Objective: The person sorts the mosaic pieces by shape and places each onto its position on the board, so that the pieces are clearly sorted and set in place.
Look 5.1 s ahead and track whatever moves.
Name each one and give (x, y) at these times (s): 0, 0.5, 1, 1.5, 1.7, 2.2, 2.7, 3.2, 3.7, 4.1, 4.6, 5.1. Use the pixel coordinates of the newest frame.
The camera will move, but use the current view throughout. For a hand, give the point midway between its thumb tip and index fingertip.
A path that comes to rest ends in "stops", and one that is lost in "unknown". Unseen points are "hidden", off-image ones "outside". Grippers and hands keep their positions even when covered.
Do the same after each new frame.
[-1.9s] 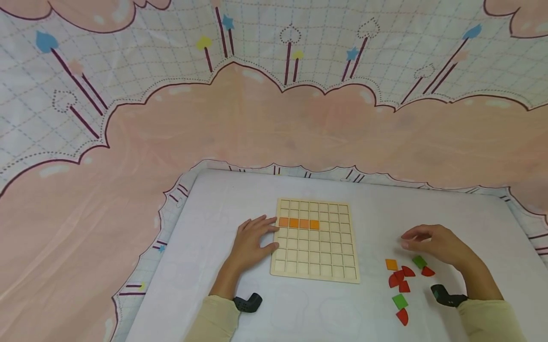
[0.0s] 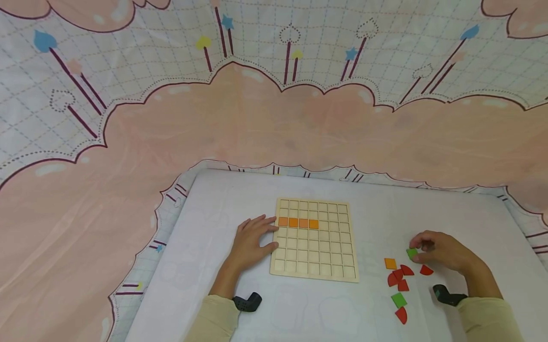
green square tile: (412, 253) (408, 247) (390, 238) (366, 230) (356, 227) (333, 224) (326, 223) stops
right hand: (404, 253) (400, 246) (381, 238) (361, 229) (351, 226) (329, 222) (323, 221) (321, 222) (321, 225) (322, 225) (329, 221) (357, 233)

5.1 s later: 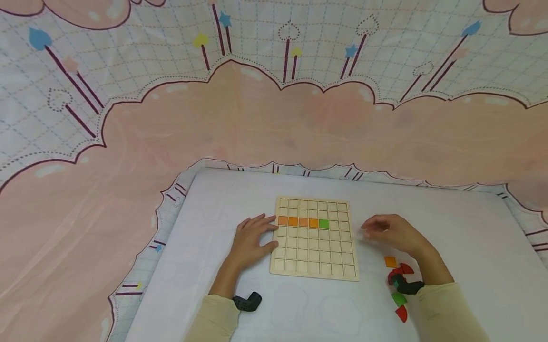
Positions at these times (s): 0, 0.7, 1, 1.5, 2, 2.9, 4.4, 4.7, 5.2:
orange square tile: (390, 261) (389, 260) (387, 253) (387, 254) (378, 246) (345, 224) (334, 224) stops
right hand: (356, 232) (382, 261) (380, 256) (381, 256) (372, 243) (342, 222) (330, 221) stops

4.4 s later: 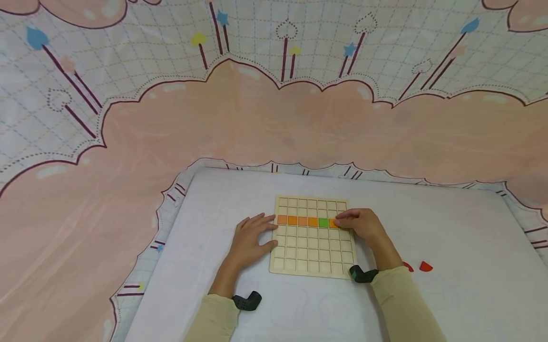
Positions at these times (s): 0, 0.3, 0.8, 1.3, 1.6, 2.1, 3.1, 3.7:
green square tile: (399, 296) (399, 296) (399, 296) (399, 296) (399, 296) (399, 296) (391, 283) (393, 268)
right hand: (329, 220) (330, 221) (331, 220) (359, 231) (371, 249) (381, 279) (380, 283) (382, 270)

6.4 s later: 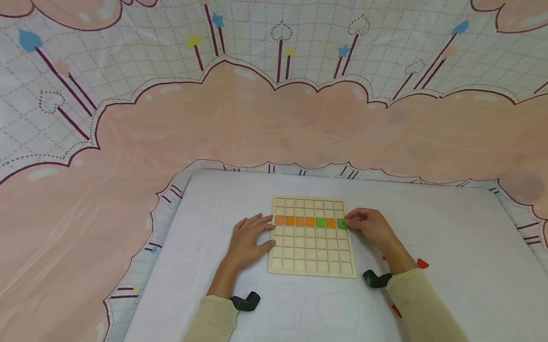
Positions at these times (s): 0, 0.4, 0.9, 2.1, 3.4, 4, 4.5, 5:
red quarter-circle tile: (396, 311) (396, 311) (396, 311) (396, 311) (395, 303) (385, 275) (365, 266) (365, 263)
right hand: (338, 219) (338, 220) (336, 222) (376, 258) (387, 294) (377, 277) (367, 270) (360, 267)

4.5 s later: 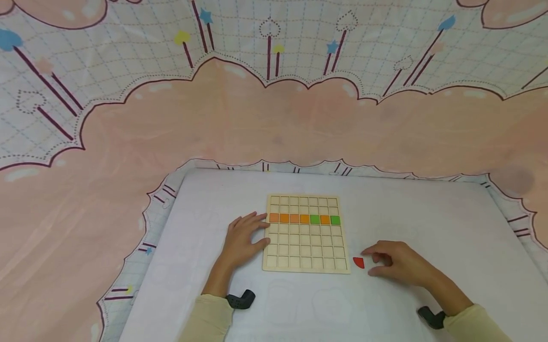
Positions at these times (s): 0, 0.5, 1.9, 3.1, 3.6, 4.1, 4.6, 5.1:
red quarter-circle tile: (359, 262) (358, 260) (303, 232) (279, 219) (276, 223) (275, 223) (273, 228) (274, 229)
right hand: (360, 266) (354, 263) (300, 236) (275, 221) (269, 221) (270, 221) (270, 225) (270, 227)

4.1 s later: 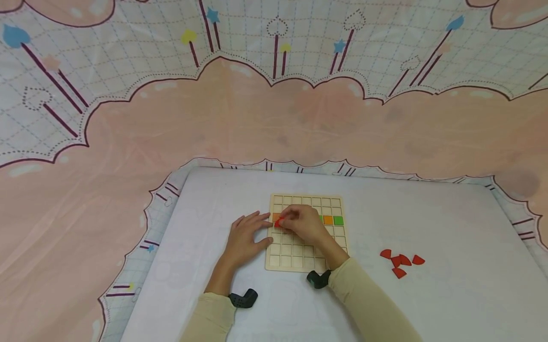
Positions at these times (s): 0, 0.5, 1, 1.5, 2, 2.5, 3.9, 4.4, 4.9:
red quarter-circle tile: (418, 260) (418, 260) (418, 260) (418, 260) (418, 260) (418, 260) (413, 253) (412, 248) (401, 237)
right hand: (273, 221) (273, 225) (273, 227) (281, 227) (313, 225) (354, 241) (405, 255) (404, 252) (390, 235)

